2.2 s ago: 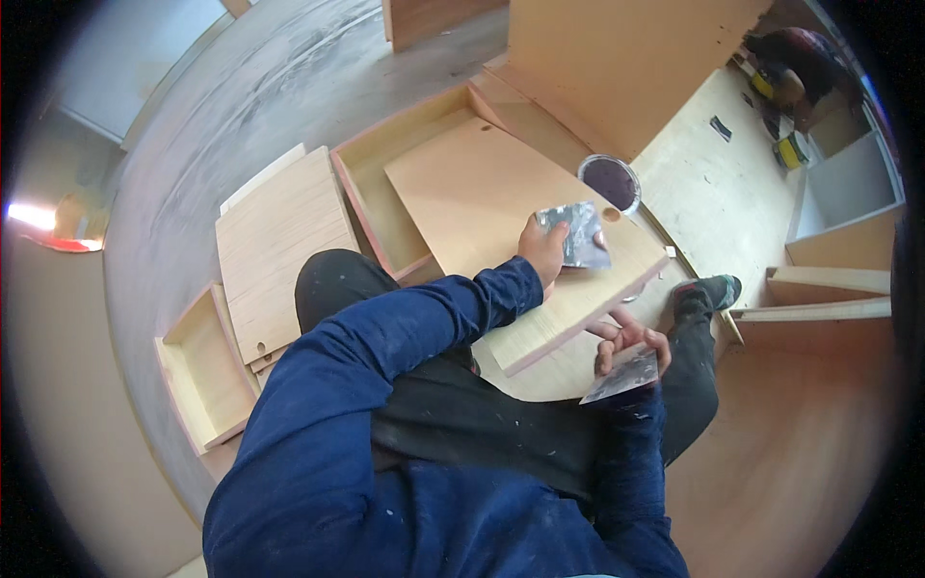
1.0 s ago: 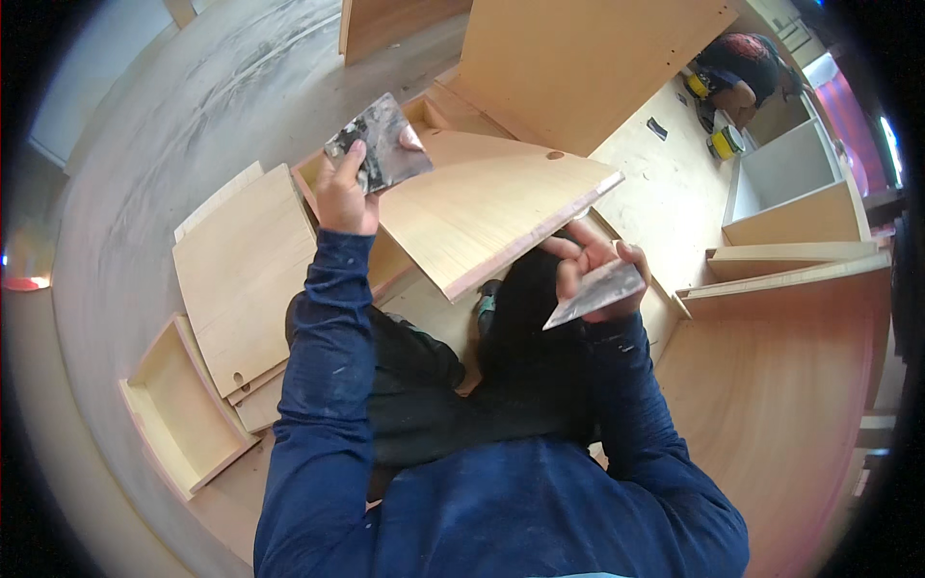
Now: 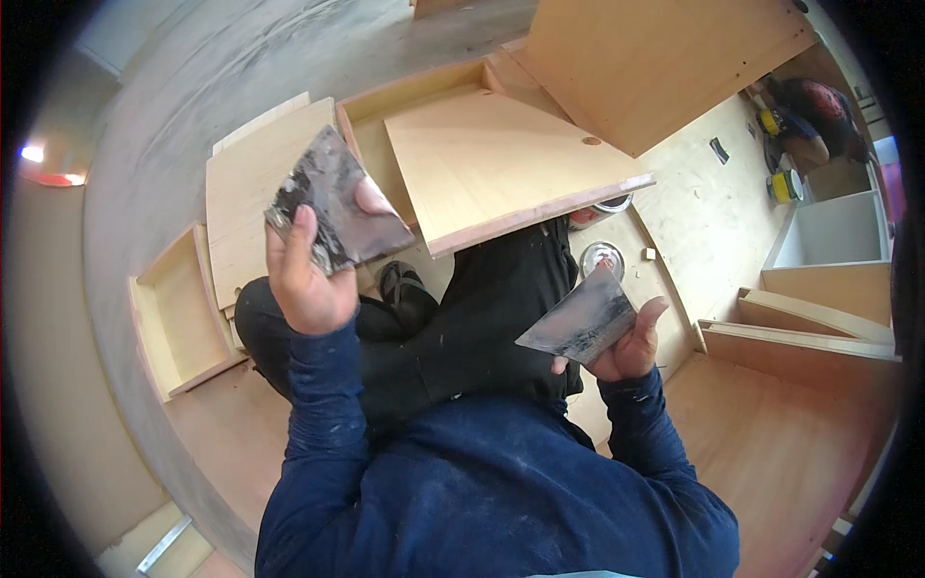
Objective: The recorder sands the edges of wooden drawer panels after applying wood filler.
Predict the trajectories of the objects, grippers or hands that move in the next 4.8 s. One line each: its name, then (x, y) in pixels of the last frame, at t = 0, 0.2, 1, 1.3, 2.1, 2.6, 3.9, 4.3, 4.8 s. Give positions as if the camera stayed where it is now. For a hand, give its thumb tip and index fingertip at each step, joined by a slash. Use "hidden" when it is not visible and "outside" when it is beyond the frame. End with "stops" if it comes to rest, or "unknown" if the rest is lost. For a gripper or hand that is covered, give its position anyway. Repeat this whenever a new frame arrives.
wide metal scraper with pink filler: (335, 202) (381, 234) (291, 236) (300, 271) (310, 275) (310, 277) (305, 279) stops
narrower metal putty scraper: (582, 319) (585, 311) (521, 284) (499, 273) (500, 269) (500, 269) hidden (485, 272) (481, 277)
left hand: (301, 209)/(300, 170) (350, 244)/(346, 217) (260, 261)/(246, 237) (274, 284)/(264, 262) (284, 289)/(273, 263) (285, 291)/(275, 265) (281, 294)/(272, 271) stops
right hand: (673, 296)/(597, 271) (608, 363)/(591, 308) (510, 324)/(495, 293) (488, 313)/(475, 281) (485, 306)/(476, 271) (482, 306)/(475, 269) unknown

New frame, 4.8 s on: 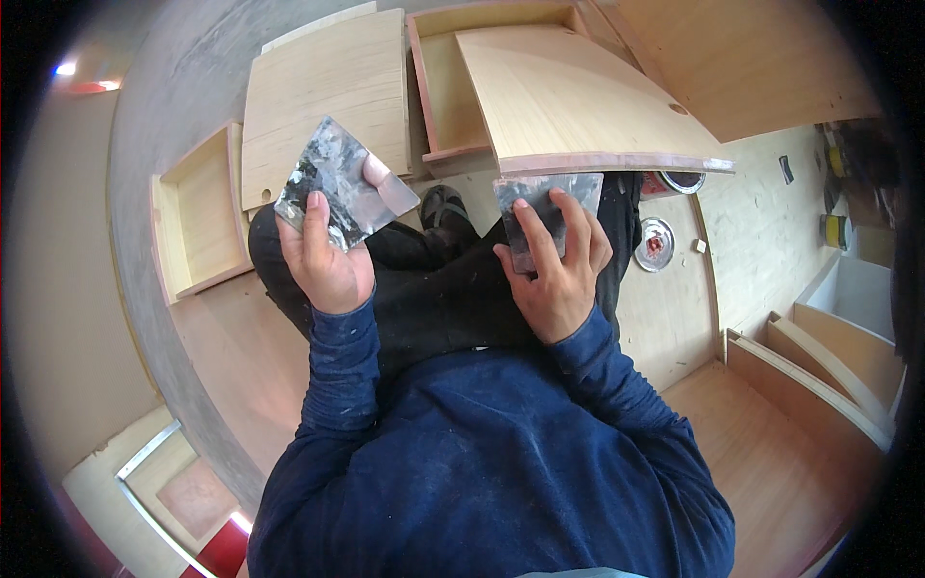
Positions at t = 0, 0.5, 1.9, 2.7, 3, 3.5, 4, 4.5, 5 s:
wide metal scraper with pink filler: (343, 184) (352, 190) (356, 202) (353, 206) (366, 201) (364, 202) (343, 199) stops
narrower metal putty scraper: (548, 217) (547, 224) (510, 222) (524, 207) (515, 239) (500, 254) (546, 215) (544, 215) (543, 206)
left hand: (311, 196)/(305, 165) (322, 200)/(320, 172) (320, 210)/(334, 178) (320, 214)/(337, 184) (337, 214)/(335, 196) (335, 218)/(319, 203) (311, 216)/(301, 198) (320, 219)/(300, 189) (316, 219)/(307, 195)
right hand: (509, 256)/(518, 204) (506, 266)/(515, 211) (524, 226)/(531, 226) (529, 224)/(535, 224) (549, 260)/(520, 222) (510, 293)/(470, 256) (518, 254)/(511, 208) (523, 248)/(512, 204) (525, 244)/(510, 200)

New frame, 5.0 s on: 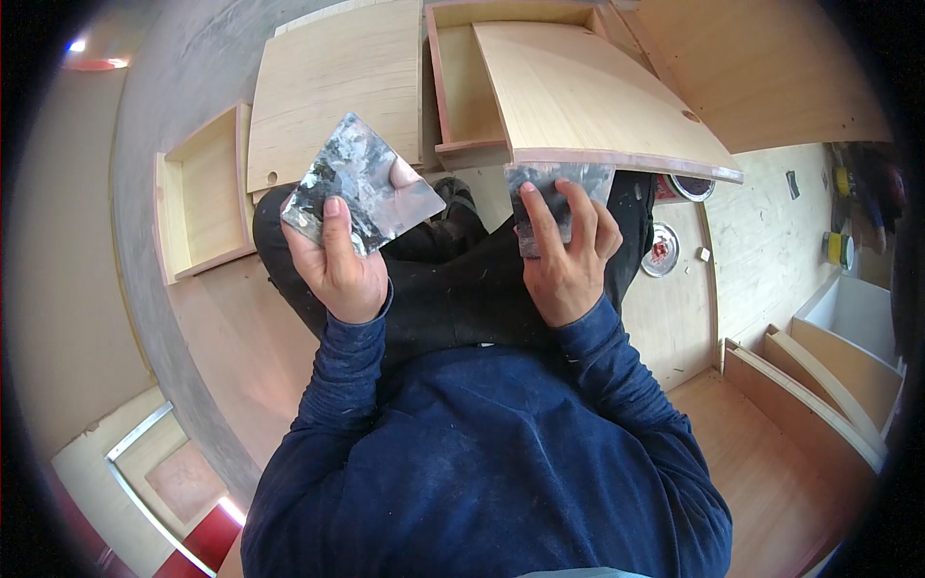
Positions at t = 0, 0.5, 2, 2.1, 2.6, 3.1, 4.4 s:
wide metal scraper with pink filler: (360, 186) (365, 185) (372, 184) (373, 184) (375, 182) (374, 185) (382, 183)
narrower metal putty scraper: (558, 204) (559, 205) (611, 210) (614, 208) (607, 207) (631, 212) (660, 206)
left hand: (329, 201)/(319, 177) (334, 202)/(323, 175) (342, 198)/(326, 163) (342, 198)/(327, 162) (343, 196)/(329, 162) (341, 194)/(333, 170) (347, 190)/(340, 165)
right hand: (537, 240)/(527, 195) (534, 240)/(530, 195) (596, 239)/(591, 197) (597, 237)/(594, 195) (593, 240)/(587, 196) (613, 243)/(607, 198) (649, 245)/(646, 197)

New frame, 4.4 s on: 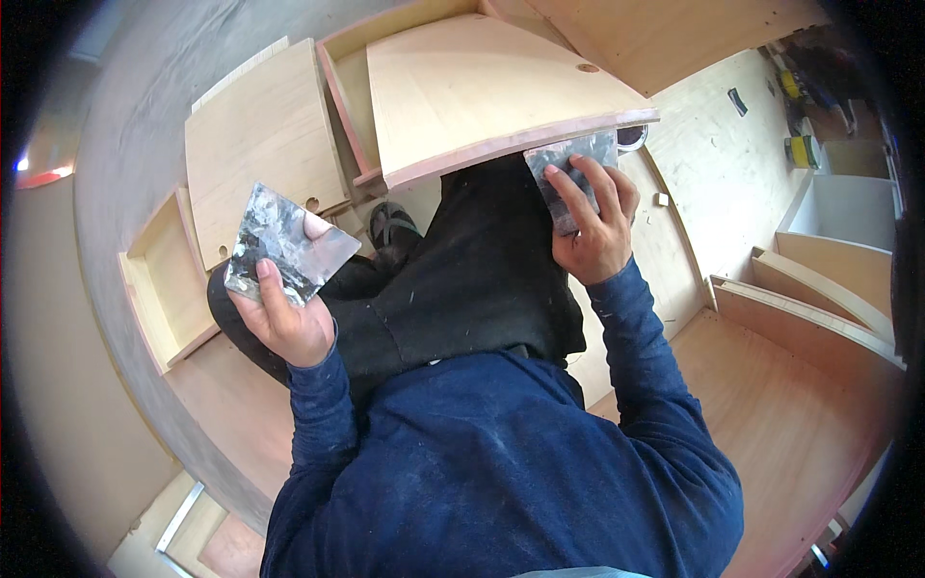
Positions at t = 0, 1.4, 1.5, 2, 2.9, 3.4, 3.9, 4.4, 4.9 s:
wide metal scraper with pink filler: (288, 246) (293, 242) (293, 240) (292, 242) (324, 235) (463, 203) (410, 187) (138, 226) (163, 218)
narrower metal putty scraper: (575, 173) (591, 167) (589, 163) (602, 161) (609, 181) (572, 225) (561, 230) (638, 161) (632, 150)
left hand: (259, 262)/(248, 242) (266, 255)/(253, 234) (265, 254)/(252, 235) (266, 256)/(252, 236) (297, 243)/(287, 214) (426, 211)/(414, 176) (367, 208)/(340, 181) (132, 236)/(102, 230) (152, 225)/(139, 215)
right hand: (578, 216)/(553, 170) (590, 209)/(570, 163) (589, 206)/(569, 161) (602, 202)/(585, 158) (606, 217)/(596, 173) (586, 268)/(558, 222) (576, 277)/(552, 246) (633, 203)/(627, 160) (627, 188)/(619, 148)

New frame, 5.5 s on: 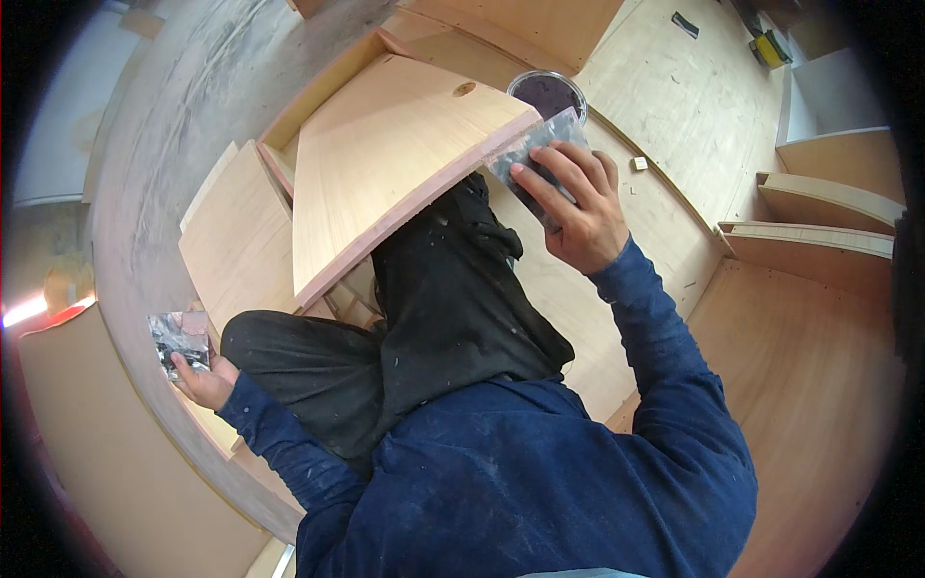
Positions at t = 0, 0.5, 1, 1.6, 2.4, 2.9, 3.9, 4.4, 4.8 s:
wide metal scraper with pink filler: (179, 344) (180, 347) (180, 345) (182, 345) (181, 347) (183, 346) (192, 293) (199, 271) (200, 268)
narrower metal putty scraper: (541, 160) (536, 165) (528, 173) (517, 175) (512, 184) (509, 186) (531, 192) (534, 188) (535, 182)
left hand: (171, 353)/(160, 346) (171, 356)/(163, 347) (173, 354)/(161, 350) (173, 357)/(164, 347) (174, 359)/(165, 348) (174, 359)/(166, 348) (181, 305)/(174, 287) (189, 278)/(181, 263) (189, 276)/(182, 261)
right hand: (551, 197)/(518, 171) (547, 204)/(512, 177) (538, 209)/(505, 183) (529, 215)/(496, 192) (539, 231)/(489, 199) (528, 229)/(486, 199) (532, 229)/(523, 174) (533, 222)/(534, 171) (512, 198)/(534, 163)

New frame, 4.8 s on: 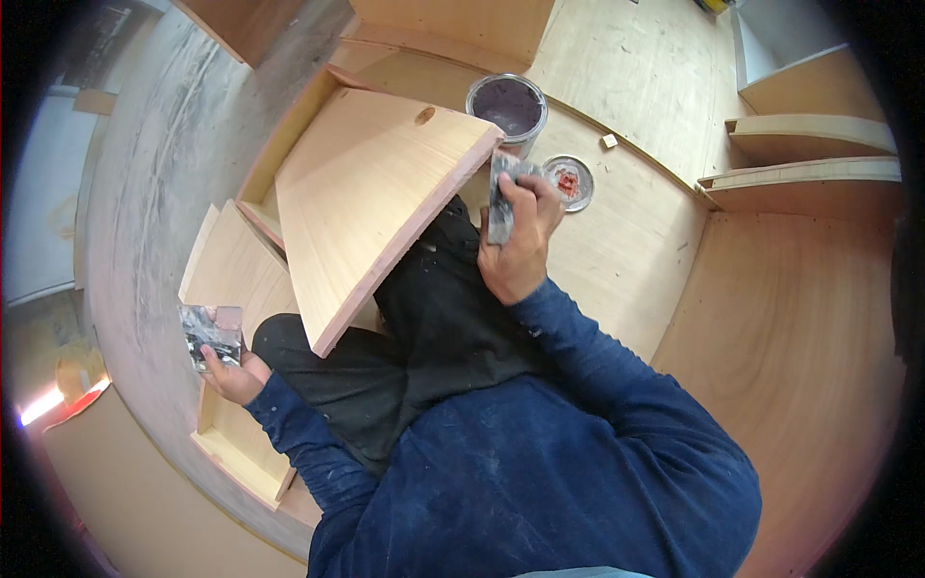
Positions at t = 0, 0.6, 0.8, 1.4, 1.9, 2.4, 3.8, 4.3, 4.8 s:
wide metal scraper with pink filler: (211, 337) (213, 337) (213, 336) (212, 338) (212, 338) (213, 339) (212, 342) (214, 342) (243, 346)
narrower metal putty scraper: (510, 192) (519, 186) (524, 176) (523, 186) (514, 191) (502, 210) (460, 245) (486, 220) (296, 344)
left hand: (202, 347)/(191, 334) (202, 347)/(192, 333) (204, 345)/(193, 334) (204, 346)/(194, 336) (209, 344)/(195, 329) (205, 351)/(195, 338) (204, 354)/(193, 340) (208, 352)/(197, 340) (223, 365)/(214, 336)
right hand: (492, 211)/(506, 174) (518, 211)/(514, 168) (521, 200)/(523, 157) (528, 212)/(522, 168) (520, 223)/(504, 174) (509, 239)/(494, 193) (476, 268)/(458, 234) (504, 247)/(479, 203) (341, 342)/(267, 347)

